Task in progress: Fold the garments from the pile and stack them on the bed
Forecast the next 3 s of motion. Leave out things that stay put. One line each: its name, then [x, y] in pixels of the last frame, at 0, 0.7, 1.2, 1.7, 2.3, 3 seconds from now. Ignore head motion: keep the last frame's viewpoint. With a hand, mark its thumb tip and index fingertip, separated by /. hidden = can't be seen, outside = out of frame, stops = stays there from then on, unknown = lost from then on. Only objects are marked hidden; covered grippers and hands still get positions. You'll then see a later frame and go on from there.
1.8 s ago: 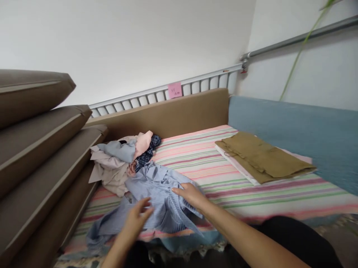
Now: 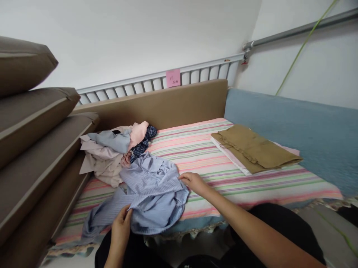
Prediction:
light blue striped shirt: [150, 197] [145, 198] [161, 193] [156, 195] [163, 195] [164, 191]
left hand: [133, 208]/[133, 205] [125, 212]/[129, 207] [149, 184]/[153, 183] [148, 189]/[153, 187] [150, 189]/[151, 185] [156, 178]/[154, 180]
right hand: [182, 180]/[177, 180] [167, 179]/[165, 179] [198, 185]/[198, 187] [176, 194]/[172, 194] [206, 178]/[207, 181] [205, 171]/[205, 172]

